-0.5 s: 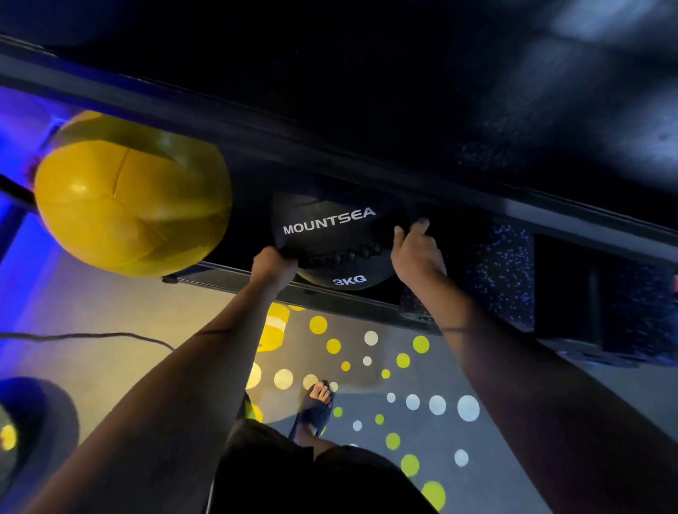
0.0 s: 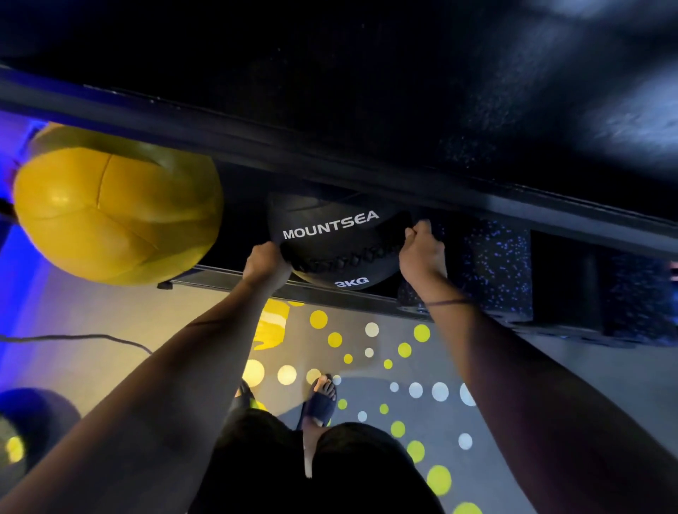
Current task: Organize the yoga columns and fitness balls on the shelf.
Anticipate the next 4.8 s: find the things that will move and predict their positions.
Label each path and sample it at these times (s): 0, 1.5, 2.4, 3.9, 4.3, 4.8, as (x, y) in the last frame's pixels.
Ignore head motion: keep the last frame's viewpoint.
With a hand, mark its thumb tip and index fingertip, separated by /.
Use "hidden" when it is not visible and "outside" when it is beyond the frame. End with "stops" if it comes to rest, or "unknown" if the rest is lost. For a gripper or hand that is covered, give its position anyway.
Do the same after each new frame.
yellow and black 2KG medicine ball: (119, 206) (70, 200) (88, 178) (102, 246) (123, 230) (99, 217)
black MOUNTSEA 3KG medicine ball: (339, 240) (245, 224) stops
left hand: (280, 263)/(278, 263) (3, 229)/(12, 207) (58, 134)/(56, 118) outside/(31, 267) (28, 235)/(83, 256) outside/(14, 251)
right hand: (414, 231)/(414, 235) (119, 248)/(148, 220) (108, 245)/(149, 220) (136, 219)/(185, 223) (154, 147)/(175, 157) (151, 163)/(200, 193)

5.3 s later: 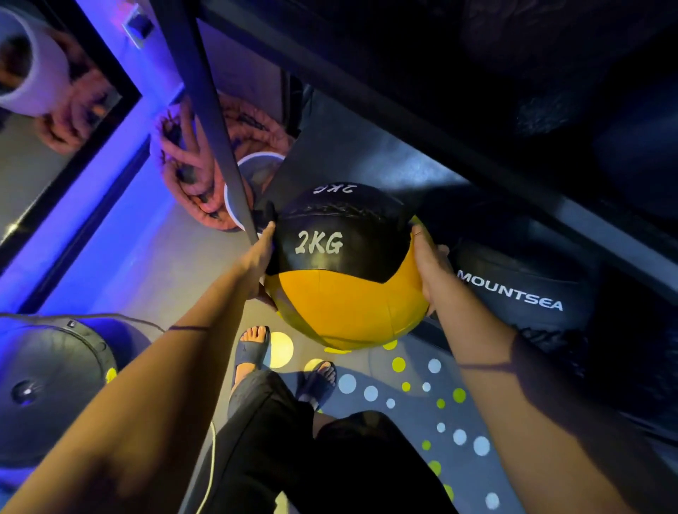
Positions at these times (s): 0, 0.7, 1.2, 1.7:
yellow and black 2KG medicine ball: (347, 267) (355, 208) (371, 206) (351, 208)
left hand: (275, 221)/(271, 249) (304, 189)/(277, 193) (319, 182)/(307, 163) (300, 203)/(289, 183)
right hand: (418, 225)/(436, 250) (400, 239)/(422, 230) (423, 262)/(419, 259) (410, 257)/(412, 257)

